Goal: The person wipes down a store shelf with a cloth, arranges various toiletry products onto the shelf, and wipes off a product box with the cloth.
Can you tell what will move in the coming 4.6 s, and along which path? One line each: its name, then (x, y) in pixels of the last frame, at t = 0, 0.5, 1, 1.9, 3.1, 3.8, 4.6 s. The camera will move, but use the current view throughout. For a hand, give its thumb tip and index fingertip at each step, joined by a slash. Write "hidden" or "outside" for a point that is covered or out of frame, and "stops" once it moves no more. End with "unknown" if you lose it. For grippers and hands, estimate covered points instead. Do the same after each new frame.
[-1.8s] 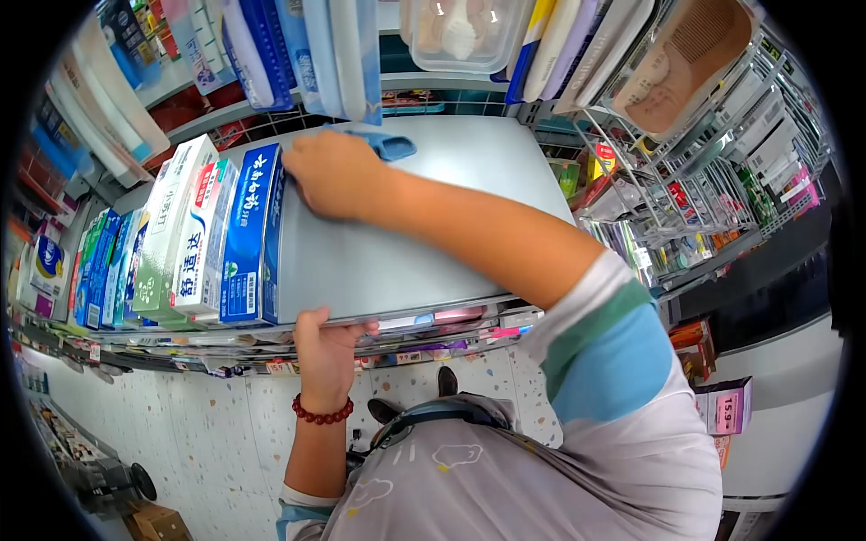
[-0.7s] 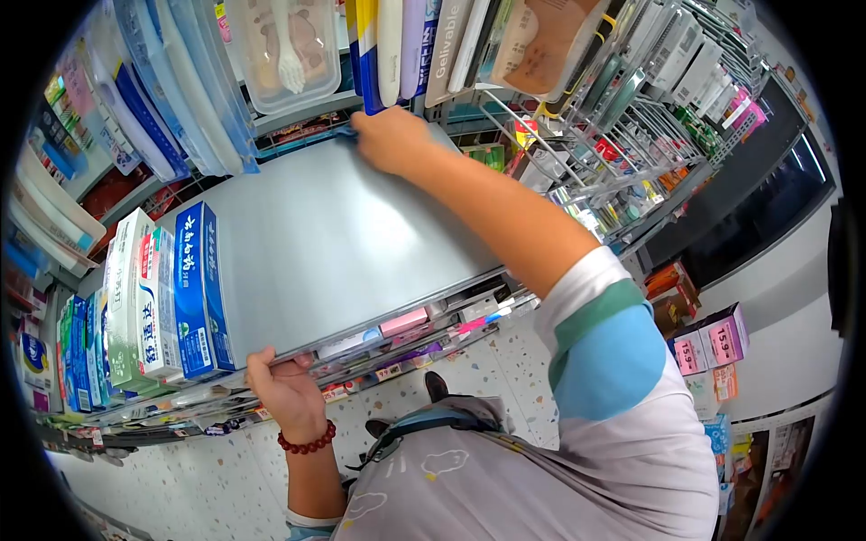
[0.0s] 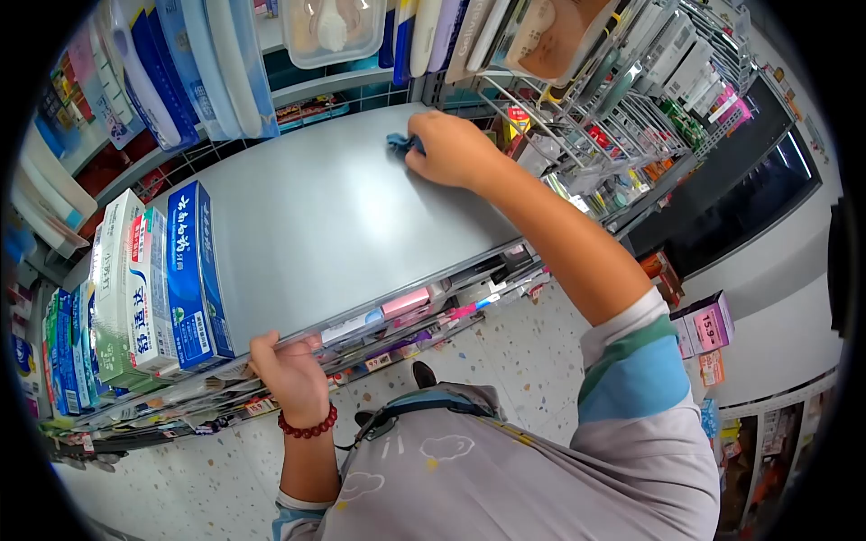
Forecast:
blue cleaning cloth: (402, 145) (272, 220) (263, 310) (246, 198) (287, 156) (332, 178) (398, 233)
left hand: (266, 330)/(275, 325) (261, 325)/(290, 318) (282, 361)/(283, 328) (265, 332)/(297, 339) (274, 331)/(303, 329) (272, 335)/(305, 319) (273, 336)/(292, 347)
right hand: (415, 152)/(421, 139) (286, 218)/(282, 206) (278, 324)/(266, 314) (262, 196)/(261, 186) (314, 154)/(293, 149) (363, 183)/(337, 185) (435, 252)/(407, 251)

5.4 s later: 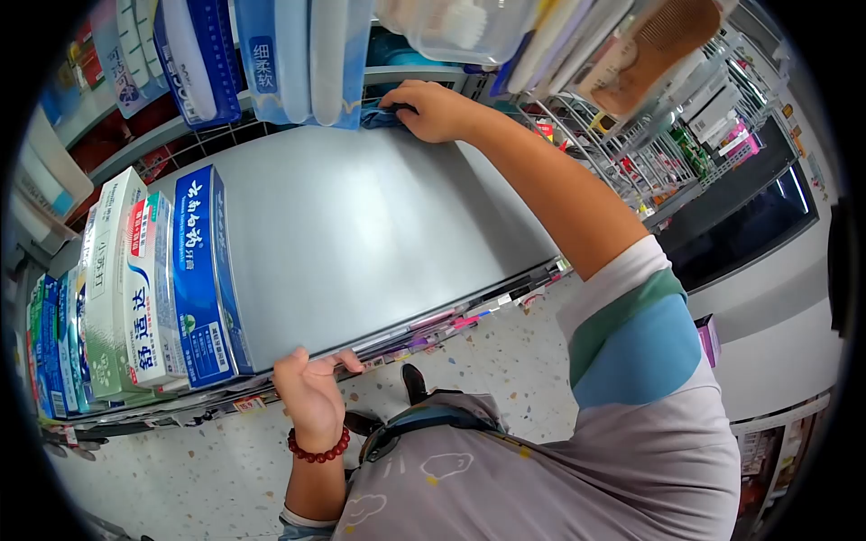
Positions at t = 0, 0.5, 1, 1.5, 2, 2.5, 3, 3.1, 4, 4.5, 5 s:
blue cleaning cloth: (383, 118) (485, 234) (436, 154) (414, 113) (514, 235) (446, 142) (434, 118) (432, 130) (442, 123) (510, 207) (469, 266)
left hand: (288, 347)/(321, 337) (292, 348)/(307, 352) (290, 346)/(301, 320) (292, 349)/(314, 341) (289, 350)/(311, 330) (283, 347)/(306, 325) (286, 348)/(315, 329) (281, 343)/(310, 326) (282, 345)/(313, 338) (284, 340)/(311, 335) (289, 338)/(322, 337)
right hand: (402, 113)/(383, 109) (512, 255)/(491, 252) (460, 159)/(443, 157) (433, 117)/(423, 106) (544, 262)/(525, 251) (476, 145)/(457, 139) (461, 131)/(448, 120) (457, 151)/(450, 141) (477, 130)/(453, 116) (538, 214)/(520, 200) (499, 265)/(479, 253)

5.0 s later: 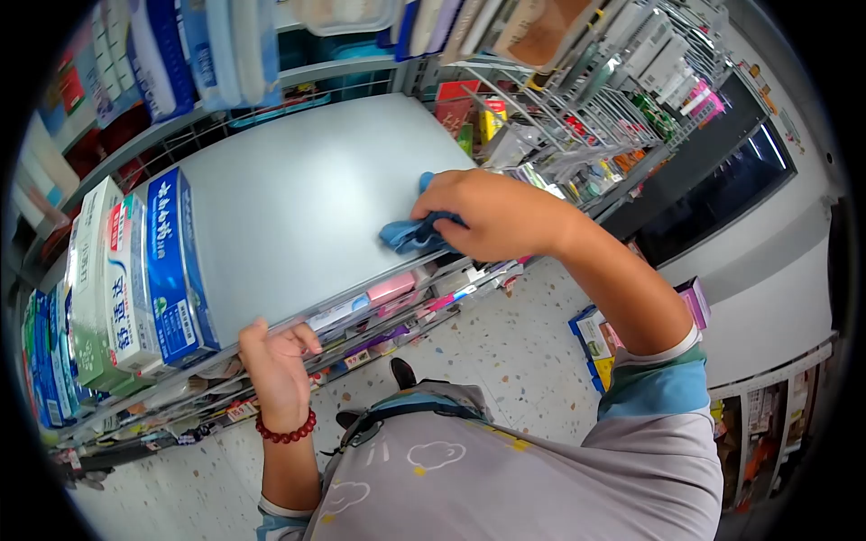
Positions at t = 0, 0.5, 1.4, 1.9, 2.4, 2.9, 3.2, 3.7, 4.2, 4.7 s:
blue cleaning cloth: (415, 230) (303, 253) (459, 194) (299, 241) (448, 172) (312, 215) (286, 218) (437, 141) (351, 157) (348, 152)
left hand: (253, 316)/(285, 314) (277, 350)/(284, 328) (274, 334)/(274, 311) (280, 333)/(294, 328) (274, 330)/(277, 314) stops
right hand: (445, 226)/(424, 217) (256, 339)/(242, 321) (478, 196)/(460, 188) (242, 316)/(224, 296) (464, 173)/(463, 162) (334, 220)/(331, 205) (212, 257)/(209, 235) (450, 144)/(457, 135) (285, 181)/(286, 165) (281, 162)/(286, 150)

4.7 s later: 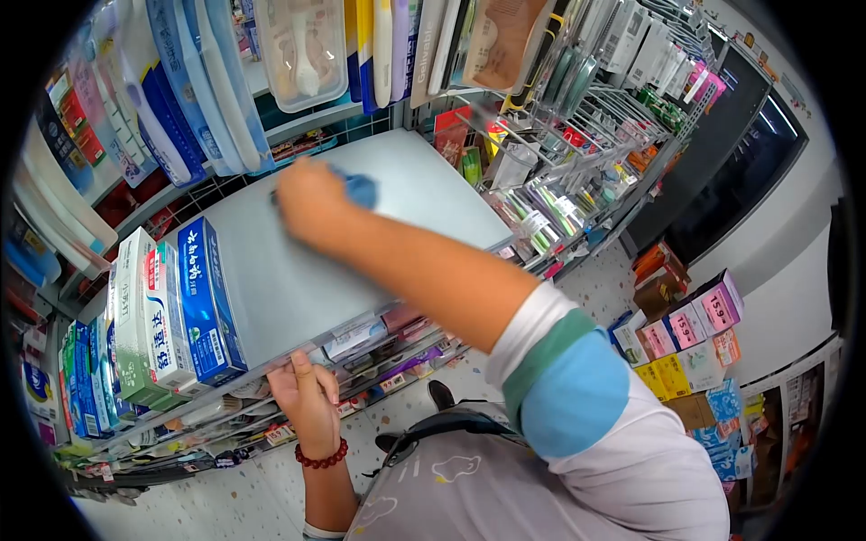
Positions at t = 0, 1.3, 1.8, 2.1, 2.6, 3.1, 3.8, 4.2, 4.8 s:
blue cleaning cloth: (355, 191) (289, 172) (388, 144) (303, 257) (275, 178) (251, 255) (450, 227) (509, 383) (541, 359)
left hand: (291, 353)/(291, 336) (291, 354)/(293, 341) (288, 356)/(286, 339) (300, 354)/(290, 334) (301, 353)/(291, 333) (238, 399)/(232, 377) (293, 383)/(272, 355) (383, 321)/(342, 280) (558, 375)/(515, 341)
right hand: (295, 205)/(299, 194) (307, 174)/(302, 164) (409, 154)/(408, 137) (332, 277)/(309, 253) (230, 218)/(219, 207) (270, 303)/(245, 304) (480, 245)/(464, 240) (552, 373)/(532, 371) (549, 351)/(534, 332)

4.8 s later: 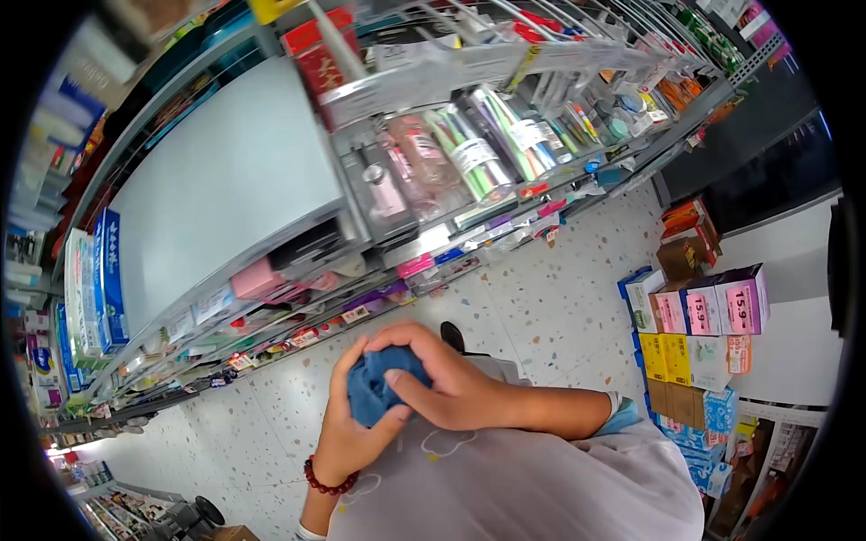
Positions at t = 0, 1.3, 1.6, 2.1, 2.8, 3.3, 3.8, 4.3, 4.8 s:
blue cleaning cloth: (383, 383) (419, 407) (404, 408) (427, 404) (428, 418) (154, 339) (197, 234) (185, 274) (450, 453)
clear tub of toothbrushes: (514, 133) (555, 167) (564, 187) (565, 256) (375, 350) (84, 218) (210, 96) (219, 71) (219, 71)
left hand: (407, 408)/(365, 343) (397, 412)/(408, 399) (371, 400)/(392, 401) (421, 358)/(426, 383) (440, 405)/(361, 324) (153, 257)/(109, 226) (240, 152)/(212, 115) (203, 196)/(159, 131) (429, 431)/(424, 396)
right hand: (396, 376)/(374, 345) (565, 210)/(583, 191) (568, 234)/(589, 207) (571, 303)/(581, 272) (462, 417)/(455, 324) (387, 418)/(359, 367) (399, 406)/(379, 369) (437, 399)/(419, 374) (467, 435)/(433, 421)

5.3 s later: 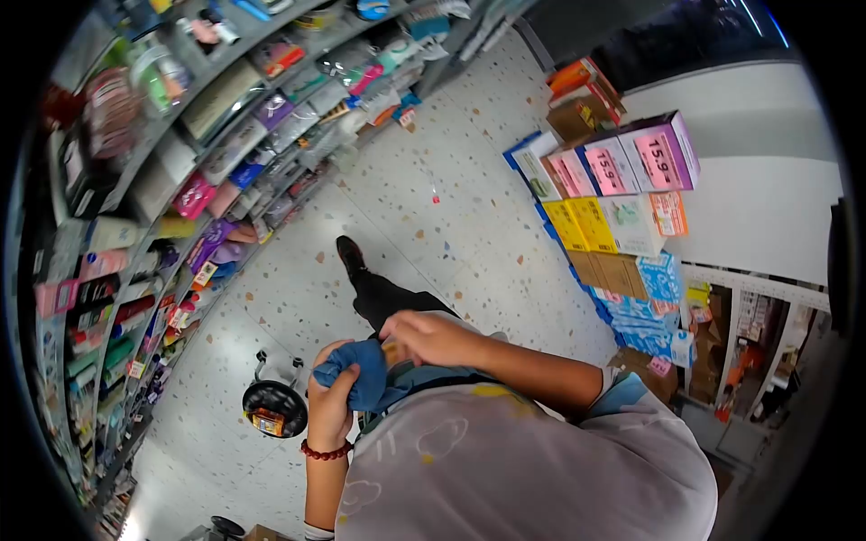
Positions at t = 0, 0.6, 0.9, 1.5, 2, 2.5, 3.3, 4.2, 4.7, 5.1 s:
blue cleaning cloth: (359, 375) hidden hidden hidden (480, 307) (506, 253) (281, 224) (163, 19) outside outside
slim red-topped stationery packet: (434, 188) (434, 188) (434, 188) (427, 191) (435, 192) (514, 58) (268, 57) outside outside outside
left hand: (358, 371)/(351, 344) (423, 378)/(423, 377) (436, 358)/(437, 361) (448, 348)/(450, 354) (480, 305)/(475, 303) (508, 245)/(500, 235) (287, 162)/(289, 163) outside outside unknown
right hand: (393, 327)/(387, 334) (435, 205)/(442, 207) (429, 197)/(442, 196) (423, 185)/(429, 192) (438, 185)/(435, 179) (538, 74)/(529, 53) (274, 69)/(257, 49) outside outside outside

